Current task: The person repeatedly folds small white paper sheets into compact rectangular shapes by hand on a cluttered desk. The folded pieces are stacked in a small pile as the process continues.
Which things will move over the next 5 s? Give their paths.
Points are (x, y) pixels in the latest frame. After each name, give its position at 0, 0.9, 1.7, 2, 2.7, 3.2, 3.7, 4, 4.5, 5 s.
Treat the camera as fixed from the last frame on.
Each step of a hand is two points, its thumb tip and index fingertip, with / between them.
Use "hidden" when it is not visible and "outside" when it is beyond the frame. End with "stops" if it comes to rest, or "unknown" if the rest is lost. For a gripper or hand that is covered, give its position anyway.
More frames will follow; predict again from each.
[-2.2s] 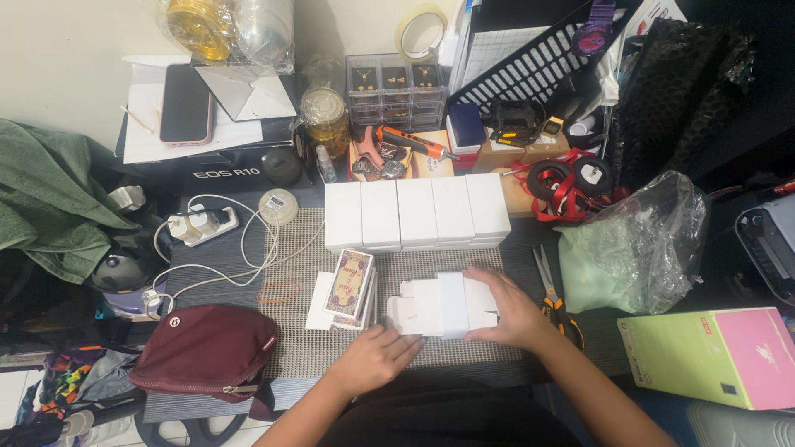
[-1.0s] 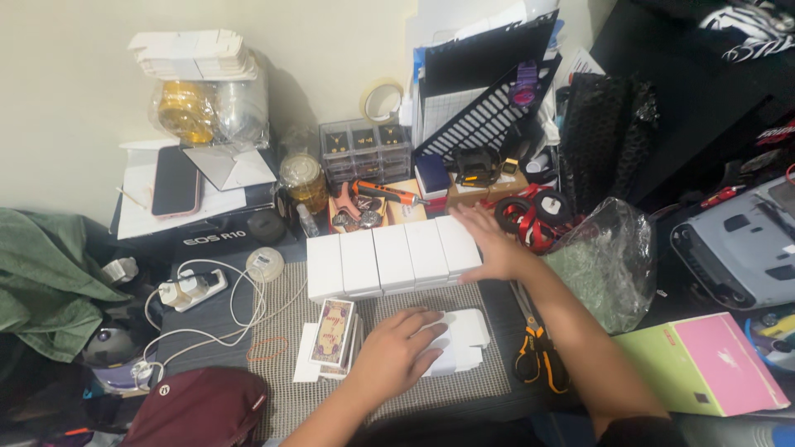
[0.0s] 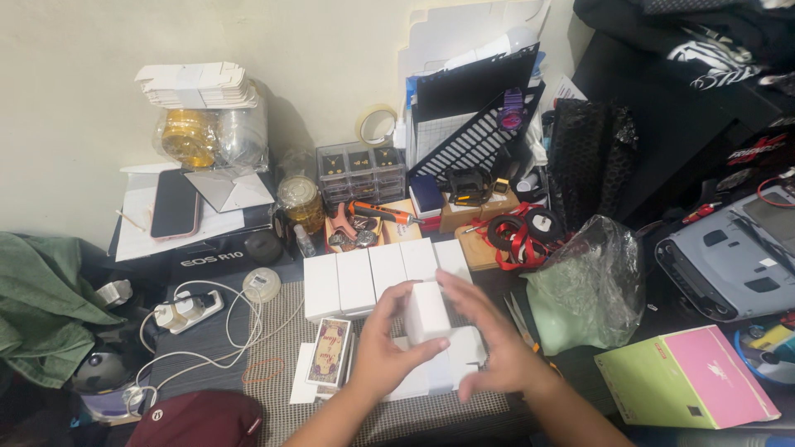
small white cardboard box: (427, 314) (423, 327) (421, 339) (421, 340) (422, 340) (422, 320) (415, 334) (424, 329) (424, 332) (415, 332)
left hand: (443, 345)/(421, 289) (430, 344)/(437, 305) (414, 359)/(419, 312) (409, 361)/(423, 313) (417, 359)/(418, 304) (416, 360)/(375, 291) (430, 353)/(413, 301) (431, 349)/(430, 301) (428, 353)/(438, 305) (430, 357)/(440, 307)
right hand: (456, 389)/(452, 286) (458, 338)/(452, 290) (472, 327)/(468, 317) (464, 330)/(466, 303) (464, 352)/(462, 331) (470, 329)/(478, 326) (463, 327)/(451, 301) (448, 343)/(451, 301) stops

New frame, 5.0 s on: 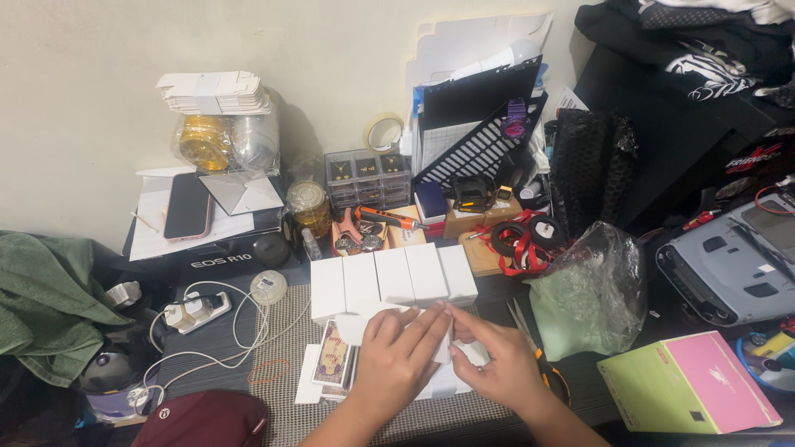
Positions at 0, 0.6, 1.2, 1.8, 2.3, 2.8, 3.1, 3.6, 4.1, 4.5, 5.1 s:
small white cardboard box: (420, 335) (431, 344) (437, 357) (426, 342) (438, 330) (438, 331) (433, 317) (417, 310) (421, 309) (417, 308) (437, 333)
left hand: (435, 360)/(445, 311) (423, 363)/(428, 309) (426, 378)/(444, 323) (427, 368)/(420, 304) (444, 357)/(409, 290) (434, 347)/(421, 326) (431, 334)/(413, 288) (394, 301)/(409, 285) (396, 304)/(401, 283) (409, 317)/(395, 289) (432, 339)/(429, 325)
right hand: (455, 351)/(452, 306) (477, 326)/(469, 303) (480, 340)/(462, 333) (463, 366)/(480, 336) (448, 349)/(448, 327) (448, 350)/(448, 311) (453, 336)/(445, 307) (446, 355)/(454, 314) (443, 348)/(453, 304) (435, 377)/(430, 332) (457, 341)/(449, 323)

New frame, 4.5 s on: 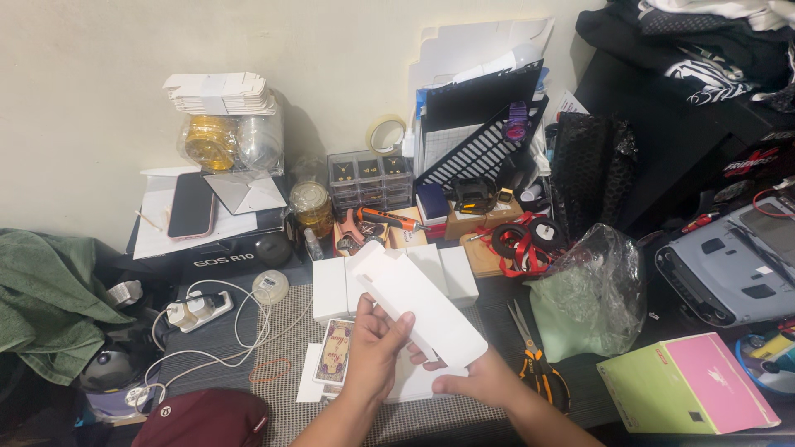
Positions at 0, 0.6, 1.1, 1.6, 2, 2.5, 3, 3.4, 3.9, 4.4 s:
small white cardboard box: (417, 307) (437, 331) (460, 329) (449, 345) (457, 359) (459, 360) (464, 365) (454, 312) (453, 314) (456, 350)
left hand: (410, 315)/(396, 288) (432, 338)/(430, 324) (442, 348)/(434, 346) (436, 341)/(421, 350) (439, 366)/(448, 340) (431, 376)/(451, 345) (436, 387)/(450, 349) (428, 349)/(418, 311) (429, 352)/(420, 318) (441, 369)/(451, 344)
right hand: (435, 376)/(430, 331) (457, 340)/(449, 322) (486, 314)/(491, 302) (459, 318)/(460, 308) (457, 334)/(457, 293) (471, 366)/(475, 350) (496, 368)/(497, 359) (487, 334)/(480, 307) (497, 308)/(489, 304) (474, 345)/(477, 320)

